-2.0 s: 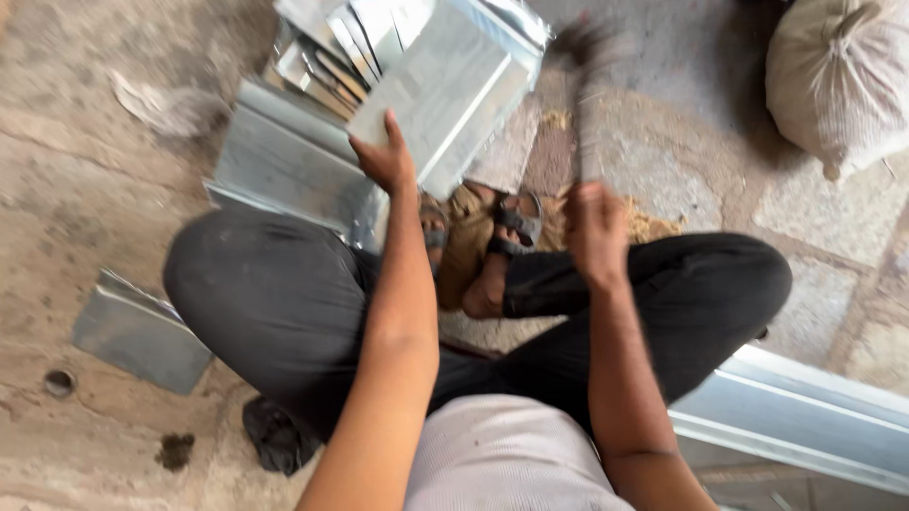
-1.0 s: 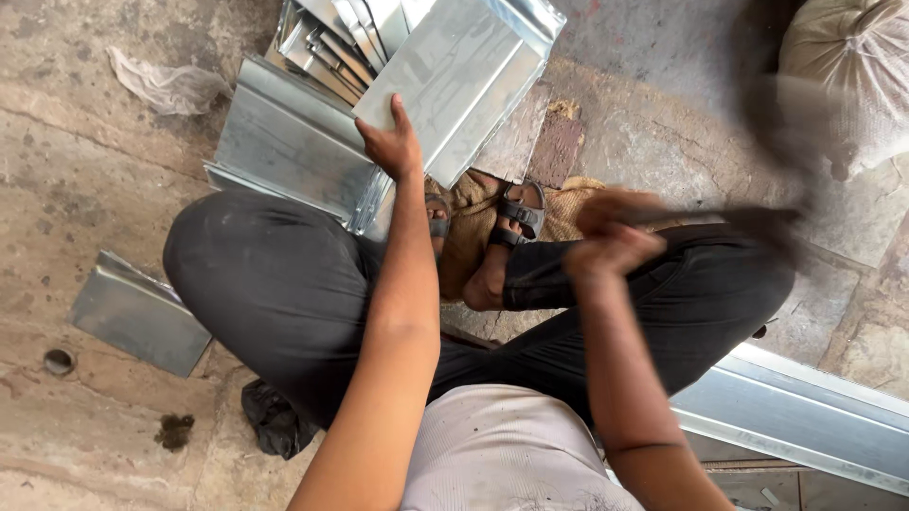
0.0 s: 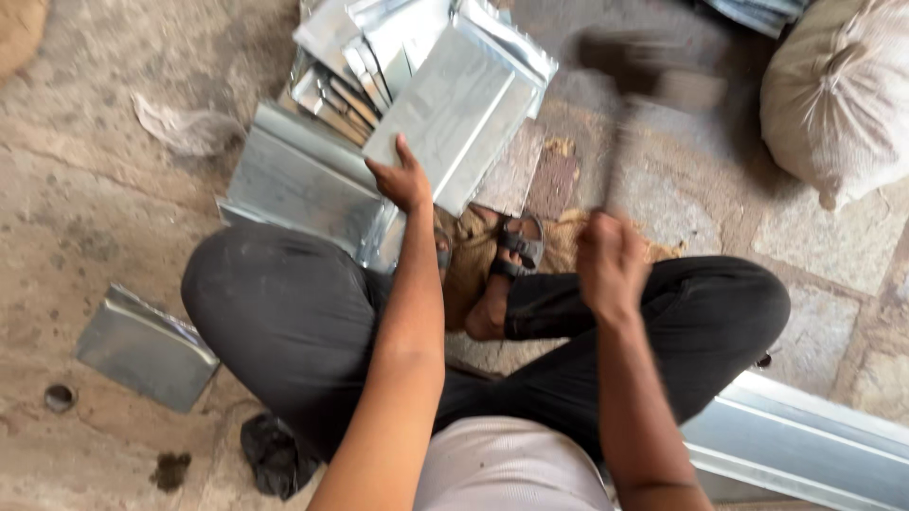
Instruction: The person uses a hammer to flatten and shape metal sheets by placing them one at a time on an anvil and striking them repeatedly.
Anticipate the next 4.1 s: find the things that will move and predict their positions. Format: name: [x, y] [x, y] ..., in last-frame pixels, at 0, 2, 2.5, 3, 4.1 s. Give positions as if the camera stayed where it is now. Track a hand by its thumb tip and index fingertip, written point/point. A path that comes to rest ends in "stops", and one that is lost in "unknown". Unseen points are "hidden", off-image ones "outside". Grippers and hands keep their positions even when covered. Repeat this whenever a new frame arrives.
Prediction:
hammer: [625, 128] [695, 196] [525, 184] [521, 209] [757, 288]
left hand: [402, 136]/[365, 154] [404, 127]/[376, 144] [404, 133]/[382, 142] [407, 128]/[385, 144] [398, 132]/[379, 150]
right hand: [606, 217]/[586, 231] [664, 240]/[631, 251] [534, 242]/[528, 261] [519, 259]/[519, 270] [693, 313]/[635, 286]

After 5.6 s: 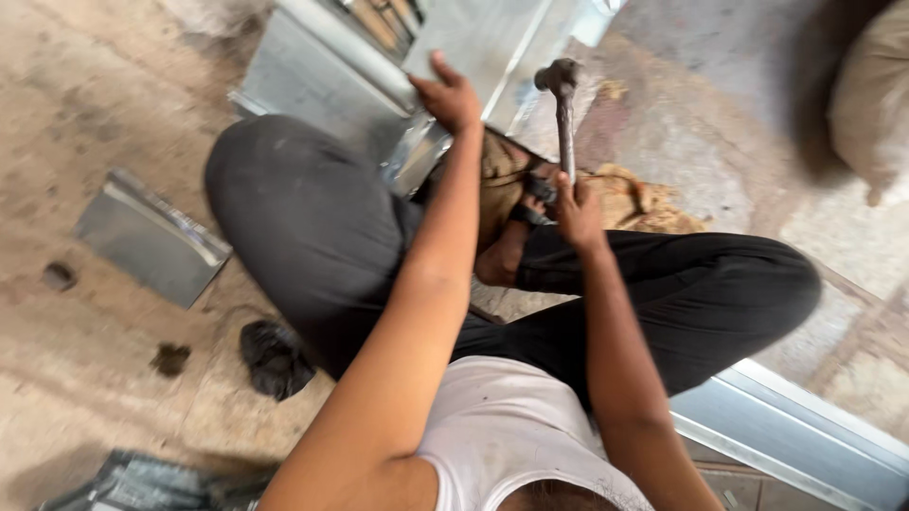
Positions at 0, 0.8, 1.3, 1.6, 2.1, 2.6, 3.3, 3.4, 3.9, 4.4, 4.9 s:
hammer: [565, 128] [620, 133] [643, 133] [640, 127] [645, 129] [652, 129] [607, 119] [592, 115] [577, 118] [865, 197] [560, 146]
galvanized metal sheet with a ridge: [490, 45] [574, 49] [547, 52] [524, 65] [510, 71] [472, 58] [494, 27] [499, 27] [516, 34] [514, 37] [510, 43]
left hand: [437, 55]/[406, 71] [563, 113]/[576, 113] [521, 146]/[522, 111] [490, 99]/[415, 107] [401, 98]/[388, 119] [382, 94]/[399, 98] [448, 50]/[419, 11] [467, 40]/[423, 6] [513, 46]/[476, 3] [497, 47]/[473, 16] [500, 47]/[473, 14]
right hand: [569, 171]/[566, 194] [617, 167]/[584, 185] [624, 168]/[598, 181] [620, 159]/[594, 175] [620, 160]/[597, 169] [622, 161]/[598, 175] [589, 166]/[573, 180] [579, 166]/[564, 180] [566, 159]/[555, 185] [760, 241]/[704, 221] [564, 187]/[566, 192]

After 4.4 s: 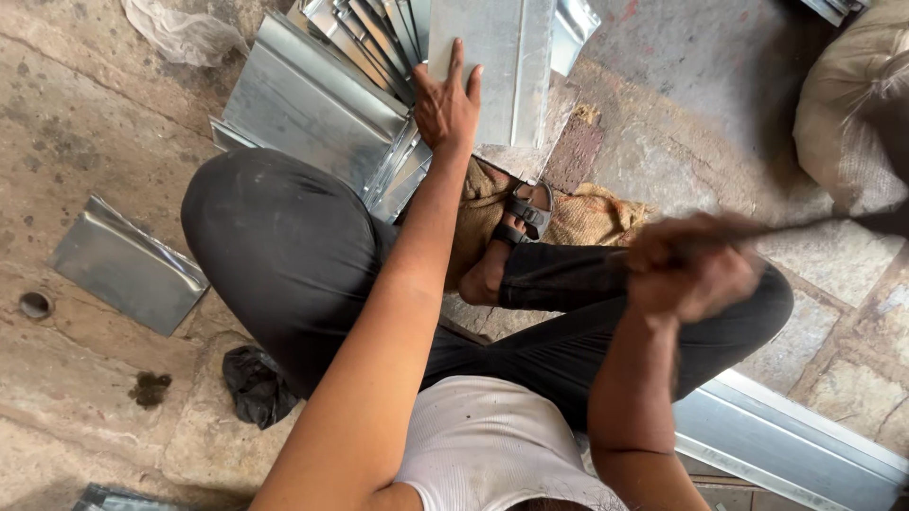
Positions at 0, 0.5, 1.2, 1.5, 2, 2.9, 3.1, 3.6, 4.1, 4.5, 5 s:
hammer: [810, 224] [535, 169] [592, 139] [807, 360] [800, 262] [643, 205] [556, 147] [564, 169] [580, 177] [610, 165] [640, 189]
galvanized metal sheet with a ridge: [490, 62] [486, 68] [487, 65] [492, 71] [497, 68] [495, 74] [497, 73] [498, 71] [496, 68] [503, 63] [482, 112]
left hand: [474, 72]/[450, 42] [476, 72]/[450, 41] [477, 74]/[450, 42] [479, 72]/[453, 43] [475, 72]/[458, 44] [465, 76]/[456, 48] [470, 77]/[460, 49] [467, 74]/[457, 45] [467, 69]/[457, 40] [471, 75]/[458, 30] [423, 82]/[447, 42]
right hand: [718, 265]/[668, 245] [539, 208]/[542, 213] [581, 218]/[568, 233] [701, 289]/[677, 252] [709, 281]/[662, 250] [585, 206]/[564, 201] [556, 196]/[542, 215] [549, 209]/[538, 219] [557, 220]/[541, 232] [596, 216]/[578, 231] [614, 223]/[594, 232]

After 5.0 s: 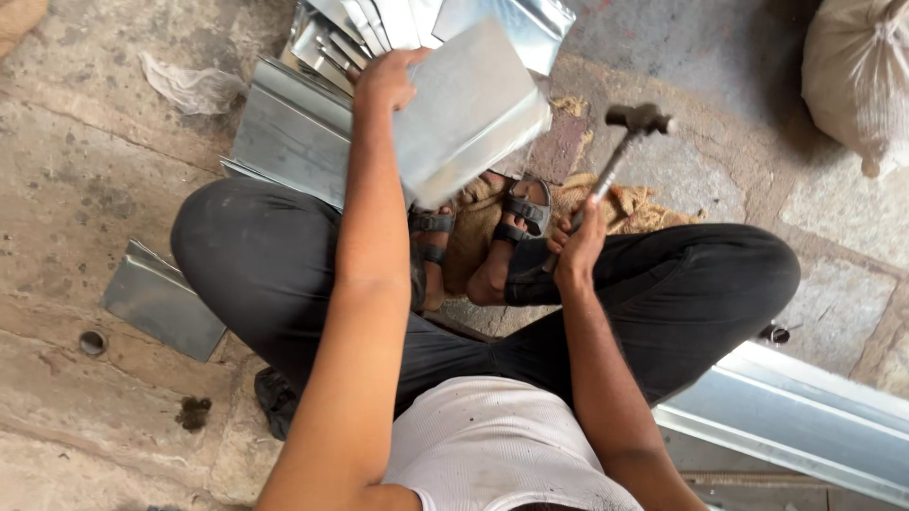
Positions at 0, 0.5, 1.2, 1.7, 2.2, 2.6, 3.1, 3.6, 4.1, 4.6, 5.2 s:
hammer: [615, 160] [547, 154] [541, 152] [524, 156] [721, 267] [504, 169] [622, 223] [692, 167] [622, 72] [511, 137] [490, 155]
galvanized metal sheet with a ridge: [462, 114] [459, 122] [463, 55] [489, 64] [486, 70] [482, 71] [484, 69] [482, 66] [483, 65] [477, 67] [478, 57]
left hand: [401, 94]/[419, 55] [449, 89]/[411, 68] [422, 59]/[414, 62] [436, 47]/[420, 43] [429, 56]/[417, 54] [423, 52]/[414, 50] stops
right hand: [594, 197]/[577, 209] [535, 193]/[531, 201] [529, 195]/[529, 204] [527, 197]/[526, 218] [646, 279]/[600, 248] [513, 214]/[514, 228] [524, 186]/[516, 191] [629, 185]/[588, 168] [591, 151]/[570, 180] [523, 177]/[522, 205] [507, 194]/[512, 212]

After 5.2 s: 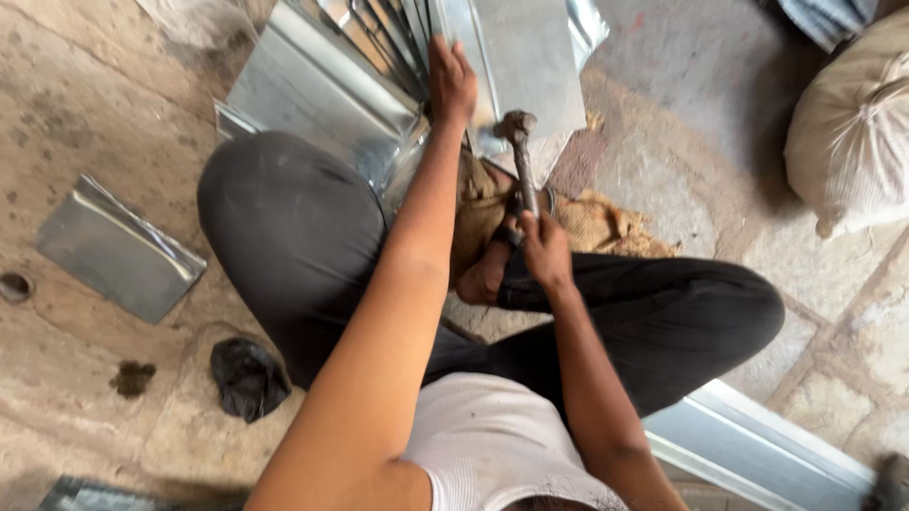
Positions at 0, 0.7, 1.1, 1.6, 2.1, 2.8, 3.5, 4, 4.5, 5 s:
hammer: [524, 170] [556, 166] [536, 177] [579, 133] [585, 136] [613, 128] [812, 334] [714, 156] [607, 137] [562, 167]
galvanized metal sheet with a ridge: [514, 65] [510, 64] [512, 65] [498, 93] [482, 124] [468, 111] stops
left hand: [456, 45]/[454, 46] [453, 41]/[447, 40] [448, 42]/[444, 40] [526, 2]/outside [481, 162]/[488, 161] [519, 188]/[483, 104] [507, 152]/[492, 96] [509, 163]/[499, 103] stops
right hand: [536, 213]/[533, 229] [562, 217]/[550, 233] [542, 218]/[543, 228] [575, 166]/[557, 190] [587, 164]/[566, 184] [593, 167]/[572, 186] [739, 298]/[721, 253] [656, 209]/[633, 208] [592, 198]/[576, 212] [549, 209]/[541, 220]

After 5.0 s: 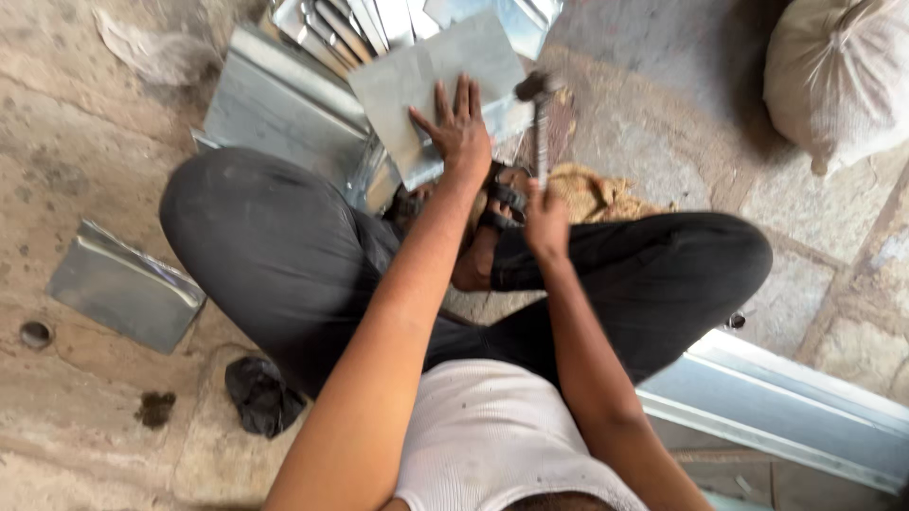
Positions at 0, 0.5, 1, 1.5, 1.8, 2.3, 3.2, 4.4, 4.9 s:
hammer: [541, 135] [684, 134] [633, 102] [568, 135] [573, 122] [538, 126] [776, 233] [766, 200] [705, 90]
galvanized metal sheet with a ridge: [443, 98] [447, 98] [448, 94] [469, 93] [475, 123] [436, 59] [443, 65] [441, 58] [440, 48]
left hand: [494, 145]/[471, 82] [493, 143]/[472, 82] [494, 140]/[473, 79] [485, 112]/[443, 43] [449, 115]/[388, 78] [425, 69]/[375, 67] [440, 68]/[380, 68] [434, 64]/[379, 71] [431, 56]/[379, 66]
right hand: [535, 178]/[530, 191] [609, 158]/[584, 165] [579, 157]/[564, 163] [550, 179]/[552, 195] [555, 164]/[547, 174] [533, 168]/[527, 175] [710, 225]/[687, 179] [667, 213]/[640, 193] [627, 174]/[593, 180]

